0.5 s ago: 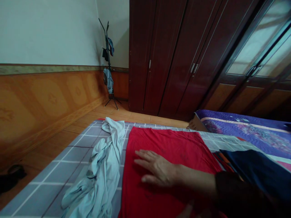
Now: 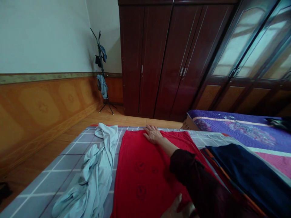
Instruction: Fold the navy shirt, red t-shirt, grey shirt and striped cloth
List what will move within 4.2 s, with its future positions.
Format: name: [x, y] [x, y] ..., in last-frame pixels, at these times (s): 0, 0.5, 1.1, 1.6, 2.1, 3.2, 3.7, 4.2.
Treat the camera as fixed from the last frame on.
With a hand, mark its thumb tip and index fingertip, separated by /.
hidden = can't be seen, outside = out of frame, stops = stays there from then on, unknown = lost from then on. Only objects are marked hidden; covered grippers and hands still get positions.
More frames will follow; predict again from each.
right hand: [143, 134]/[144, 128] [130, 140]/[133, 132] [160, 136]/[160, 130] [158, 145]/[159, 135] [176, 138]/[179, 132] [175, 148]/[181, 140] [180, 156]/[184, 146] [207, 192]/[203, 173]

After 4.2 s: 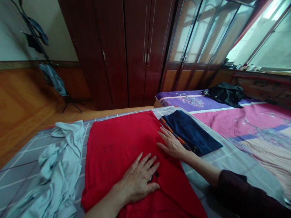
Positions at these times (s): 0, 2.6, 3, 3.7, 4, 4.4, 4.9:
red t-shirt: [131, 157] [141, 168] [134, 153] [134, 153] [133, 152] [135, 153] [136, 152]
left hand: [159, 188]/[161, 164] [84, 200]/[94, 191] [105, 146]/[103, 139] [101, 145]/[104, 135] [105, 150]/[109, 142] [78, 195]/[80, 200] [73, 196]/[71, 203]
right hand: [158, 144]/[157, 133] [178, 151]/[177, 153] [148, 126]/[151, 129] [150, 130]/[149, 123] [141, 151]/[139, 139] [153, 159]/[148, 147] [154, 159]/[149, 147]

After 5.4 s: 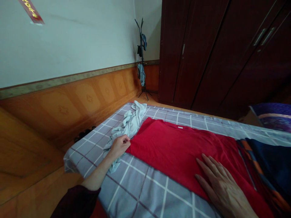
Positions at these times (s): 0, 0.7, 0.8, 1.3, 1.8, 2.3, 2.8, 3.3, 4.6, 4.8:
left hand: [129, 142]/[130, 143] [132, 140]/[133, 141] [134, 141]/[134, 141] [132, 148]/[133, 144] [193, 173]/[198, 164] [149, 153]/[147, 138] [187, 164]/[190, 149] [159, 129]/[159, 121] [177, 140]/[176, 129] [172, 141]/[172, 132]
right hand: [198, 178]/[196, 161] [198, 178]/[197, 160] [198, 178]/[197, 160] [198, 174]/[197, 160] [201, 173]/[199, 160] stops

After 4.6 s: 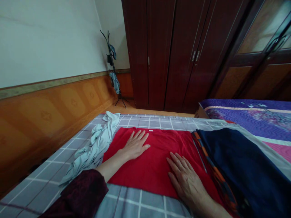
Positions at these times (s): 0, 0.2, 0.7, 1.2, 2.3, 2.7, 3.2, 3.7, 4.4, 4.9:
left hand: [148, 145]/[147, 134] [144, 146]/[144, 137] [141, 145]/[144, 137] [143, 145]/[143, 137] [144, 149]/[147, 141] [144, 149]/[146, 140] [138, 141]/[138, 134] stops
right hand: [171, 172]/[166, 158] [170, 172]/[166, 159] [131, 169]/[134, 150] [181, 178]/[188, 161] [161, 139]/[167, 130] [160, 140]/[165, 132] [182, 133]/[182, 135] [179, 132]/[178, 134] [176, 131]/[179, 136] [179, 132]/[181, 135]

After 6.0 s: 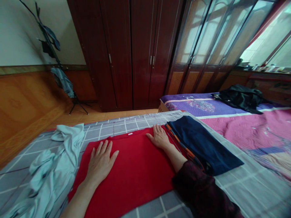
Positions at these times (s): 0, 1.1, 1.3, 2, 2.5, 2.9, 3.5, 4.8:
red t-shirt: [133, 168] [133, 168] [133, 168] [133, 168] [132, 167] [126, 169] [110, 167] [108, 170]
left hand: [115, 152]/[110, 142] [115, 151]/[109, 142] [114, 151]/[109, 142] [115, 151]/[109, 142] [113, 148]/[110, 140] [88, 139]/[92, 142] [92, 147]/[95, 142] [92, 156]/[96, 147]
right hand: [147, 133]/[155, 125] [184, 178]/[179, 170] [198, 188]/[195, 184] unknown

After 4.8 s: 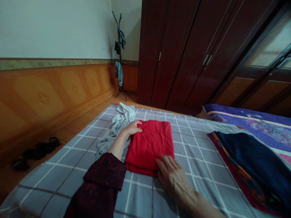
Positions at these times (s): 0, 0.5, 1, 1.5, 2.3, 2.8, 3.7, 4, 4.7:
red t-shirt: [151, 146] [152, 145] [153, 148] [159, 157] stops
left hand: [142, 131]/[144, 126] [142, 130]/[143, 125] [154, 132]/[151, 124] [169, 143]/[166, 131] [168, 149]/[160, 131] [166, 148]/[158, 131] [165, 139]/[166, 131] [166, 137]/[167, 134] [163, 138]/[163, 128]
right hand: [161, 169]/[155, 167] [148, 170]/[147, 174] [179, 172]/[174, 172] [196, 190]/[190, 186] [171, 137]/[171, 129] [169, 139]/[172, 129] [168, 140]/[167, 131] stops

